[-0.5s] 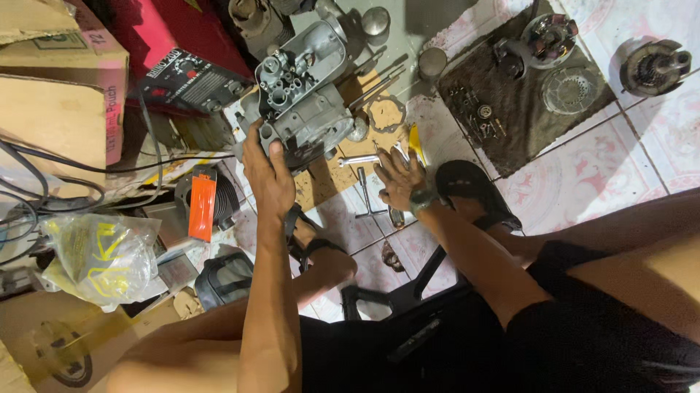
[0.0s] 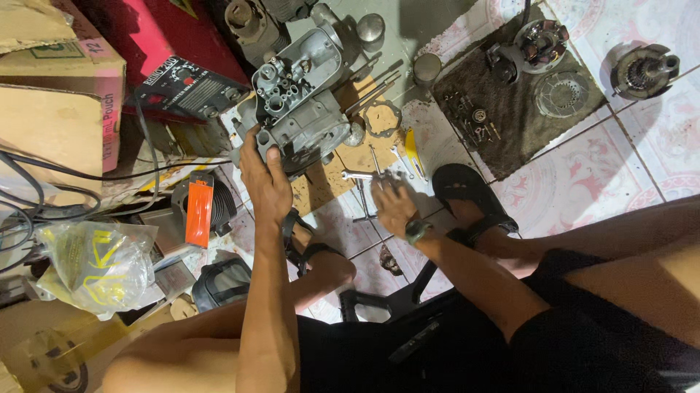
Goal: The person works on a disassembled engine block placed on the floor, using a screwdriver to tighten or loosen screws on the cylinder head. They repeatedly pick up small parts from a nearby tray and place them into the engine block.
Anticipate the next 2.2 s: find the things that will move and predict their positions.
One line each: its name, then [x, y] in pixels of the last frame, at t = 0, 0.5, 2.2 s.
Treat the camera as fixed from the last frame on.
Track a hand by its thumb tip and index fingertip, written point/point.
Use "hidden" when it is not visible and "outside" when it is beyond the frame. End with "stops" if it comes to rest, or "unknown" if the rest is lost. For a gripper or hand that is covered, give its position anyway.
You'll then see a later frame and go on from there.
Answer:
right hand: [377, 210]/[373, 191] [361, 247]/[348, 227] [379, 227]/[376, 222]

